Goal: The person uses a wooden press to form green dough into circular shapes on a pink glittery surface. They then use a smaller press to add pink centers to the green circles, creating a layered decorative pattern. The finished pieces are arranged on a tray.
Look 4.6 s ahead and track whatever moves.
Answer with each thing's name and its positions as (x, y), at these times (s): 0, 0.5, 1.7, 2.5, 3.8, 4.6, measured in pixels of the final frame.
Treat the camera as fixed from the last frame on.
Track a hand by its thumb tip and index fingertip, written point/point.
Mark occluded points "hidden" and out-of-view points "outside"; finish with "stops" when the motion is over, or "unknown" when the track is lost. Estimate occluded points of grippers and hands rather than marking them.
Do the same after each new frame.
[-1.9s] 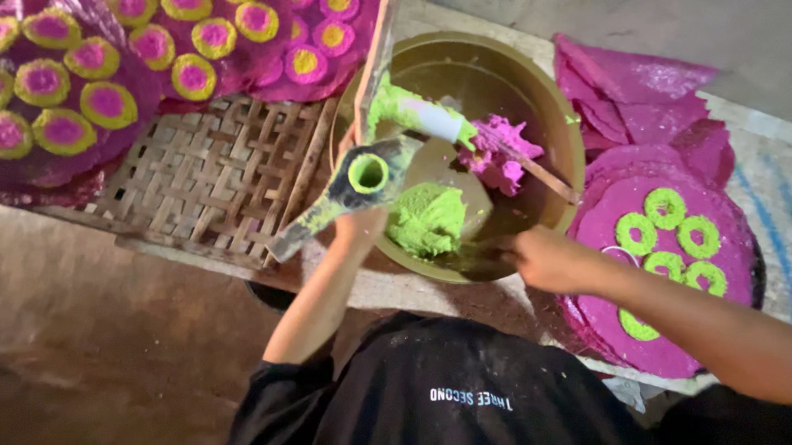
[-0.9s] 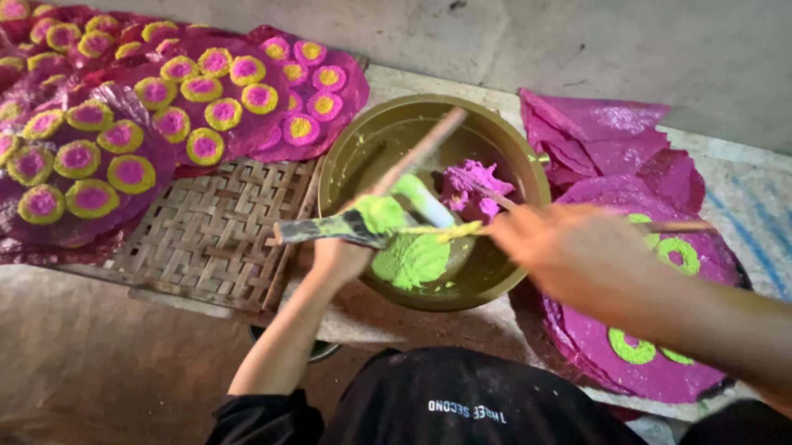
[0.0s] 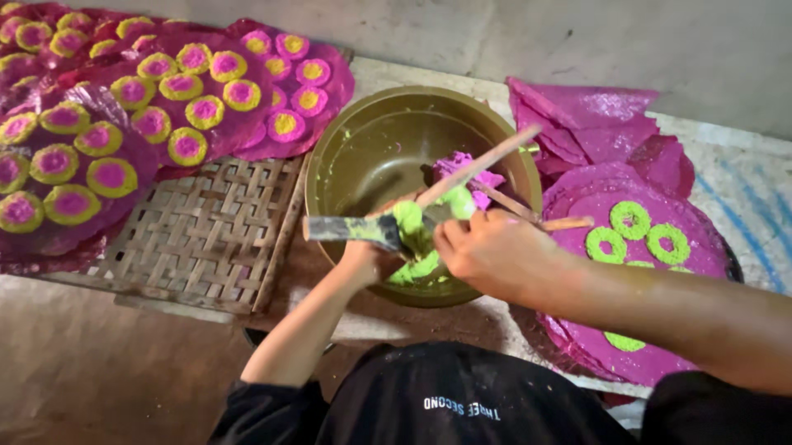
wooden press with green dough stains: (406, 222) (398, 214) (353, 176) (305, 142) (756, 283) (721, 295)
wooden spatula with green dough: (501, 224) (511, 210) (413, 201) (430, 229) (512, 246) (512, 246)
left hand: (410, 234)/(417, 197) (418, 242)/(420, 191) (359, 175)/(333, 137) (335, 169)/(330, 142) (714, 312)/(729, 235) (642, 232)/(650, 224)
right hand: (456, 239)/(449, 226) (472, 235)/(468, 221) (427, 225)/(415, 187) (467, 255)/(443, 239) outside/(747, 336) outside/(728, 346)

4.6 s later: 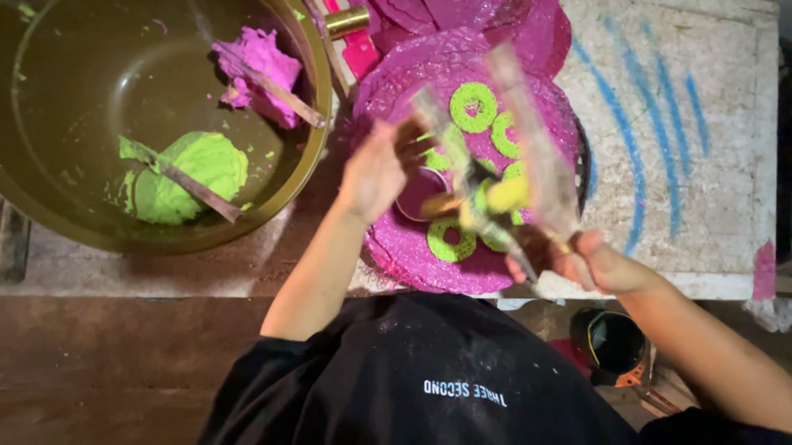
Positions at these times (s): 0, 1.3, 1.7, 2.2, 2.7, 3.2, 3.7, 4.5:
wooden press with green dough stains: (501, 195) (465, 163) (451, 175) (606, 195) (622, 211) (627, 216) (601, 193) (606, 200)
white ring mold: (423, 194) (423, 194) (423, 194) (429, 194) (398, 137) (390, 142) (398, 213) (405, 186)
left hand: (397, 126)/(430, 110) (357, 73)/(384, 79) (343, 92)/(368, 101) (427, 228)/(432, 144) (399, 169)/(396, 82) (371, 149)/(364, 120) (379, 222)/(332, 190) (412, 221)/(386, 151)
right hand: (590, 238)/(508, 248) (503, 192)/(497, 216) (494, 201)/(488, 237) (671, 252)/(587, 235) (663, 273)/(581, 238) (659, 277)/(598, 266) (633, 247)/(565, 223) (637, 258)/(577, 245)

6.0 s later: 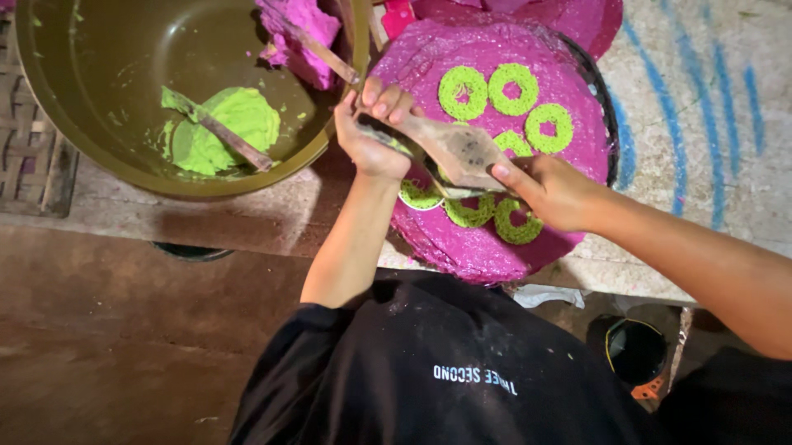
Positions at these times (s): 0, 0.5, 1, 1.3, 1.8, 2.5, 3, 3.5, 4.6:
wooden press with green dough stains: (460, 153) (437, 155) (482, 121) (576, 102) (754, 158) (655, 167) stops
wooden press with pink dough stains: (378, 7) (378, 7) (378, 7) (378, 7) (378, 7) (378, 7) outside outside (465, 164)
white ring mold: (422, 185) (422, 185) (422, 185) (429, 185) (418, 186) (326, 228) stops
left hand: (349, 94)/(367, 107) (326, 80)/(348, 102) (355, 74)/(403, 70) (431, 223)/(421, 144) (422, 224)/(396, 151) (341, 245)/(313, 192) (278, 247)/(252, 213) (324, 195)/(333, 137) (361, 54)/(391, 84)
right hand: (496, 170)/(505, 194) (475, 172)/(479, 192) (517, 147)/(527, 152) (620, 161)/(565, 157) (753, 212)/(704, 184) (540, 83)/(575, 47) (364, 12)/outside outside/(460, 24) (498, 185)/(485, 202)

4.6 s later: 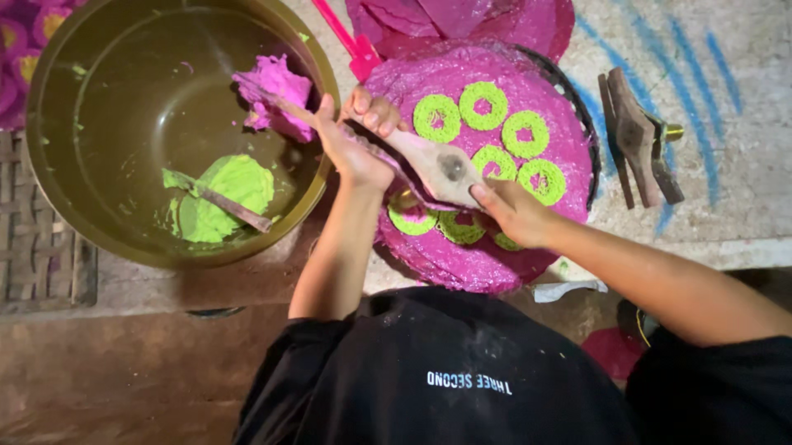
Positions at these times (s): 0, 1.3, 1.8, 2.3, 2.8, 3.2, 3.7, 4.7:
wooden press with pink dough stains: (439, 171) (468, 94) (449, 84) (488, 68) (536, 77) (503, 86) (504, 79) (560, 62)
left hand: (327, 93)/(358, 114) (367, 13)/(384, 33) (349, 13)/(371, 30) (419, 128)/(428, 84) (408, 139)/(427, 119) outside/(443, 24) outside/(444, 26) (487, 88)/(506, 36)
right hand: (478, 184)/(472, 202) (508, 107)/(507, 130) (483, 97)/(487, 110) (520, 88)/(503, 99) (570, 107)/(539, 125) (544, 91)/(545, 117) (545, 87)/(547, 110) (583, 115)/(572, 119)

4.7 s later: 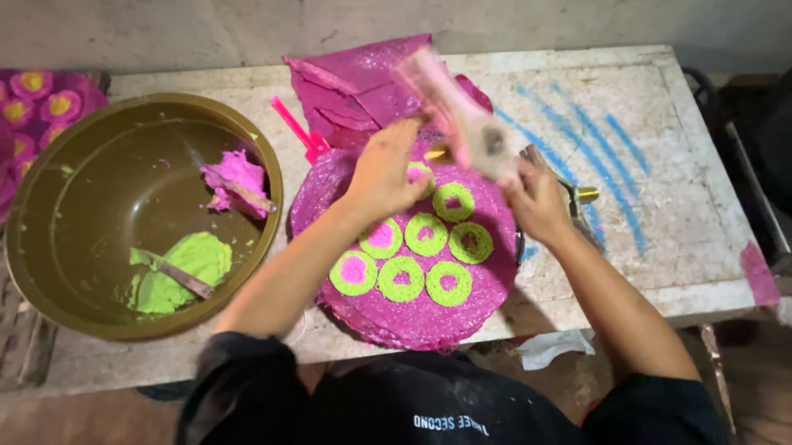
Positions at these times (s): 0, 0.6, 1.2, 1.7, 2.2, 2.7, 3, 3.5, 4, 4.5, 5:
wooden press with pink dough stains: (480, 138) outside (189, 316) (101, 346) (98, 341) (80, 279) (103, 284) (82, 266) (95, 292) (101, 274) (64, 283)
wooden spatula with pink dough: (241, 192) (241, 192) (241, 192) (241, 192) (241, 192) (225, 179) (231, 191) (278, 224) (191, 286) (97, 323) (77, 323)
lump of pink dough: (235, 183) (235, 183) (235, 183) (235, 183) (235, 183) (235, 183) (220, 189) (229, 204) outside stops
left hand: (418, 160)/(425, 122) outside/(299, 421) (162, 383)/(193, 367) (142, 378)/(157, 365) (138, 371)/(156, 347) (109, 286)/(81, 268) (125, 276)/(96, 259) (114, 264)/(83, 253) (108, 291)/(82, 257) (125, 296)/(126, 273) (92, 288)/(99, 264)
right hand: (498, 177)/(497, 181) outside/(364, 415) (197, 258)/(160, 262) (113, 383)/(69, 415) (118, 356)/(43, 386) (241, 184)/(242, 174) (246, 202)/(243, 187) (298, 253)/(301, 235) (201, 288)/(226, 293) (138, 350)/(110, 314) (121, 347)/(97, 305)

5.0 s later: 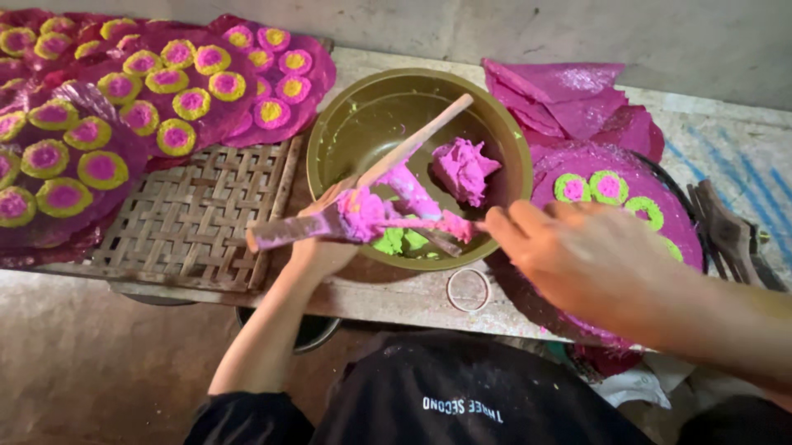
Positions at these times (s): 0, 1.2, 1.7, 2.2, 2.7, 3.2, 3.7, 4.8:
wooden press with pink dough stains: (361, 208) (355, 211) (369, 202) (323, 156) (326, 149) (291, 174) (586, 264) (777, 261)
wooden spatula with pink dough: (476, 227) (471, 199) (440, 219) (403, 247) (399, 236) (487, 174) (512, 171) (512, 171)
round tray with pink glittery sheets: (606, 242) (606, 242) (606, 242) (606, 242) (606, 242) (606, 242) (606, 242) (571, 248)
left hand: (390, 216)/(386, 200) (364, 209)/(350, 168) (378, 199)/(374, 179) (328, 154)/(311, 140) (333, 157)/(328, 143) (328, 206)/(315, 184) (556, 309)/(553, 273) (531, 315)/(515, 283)
right hand: (528, 253)/(500, 217) (543, 231)/(513, 201) (463, 231)/(453, 215) (436, 258)/(423, 234) (430, 246)/(421, 225) (501, 179)/(493, 156) (710, 235)/(725, 148) (774, 339)/(743, 285)

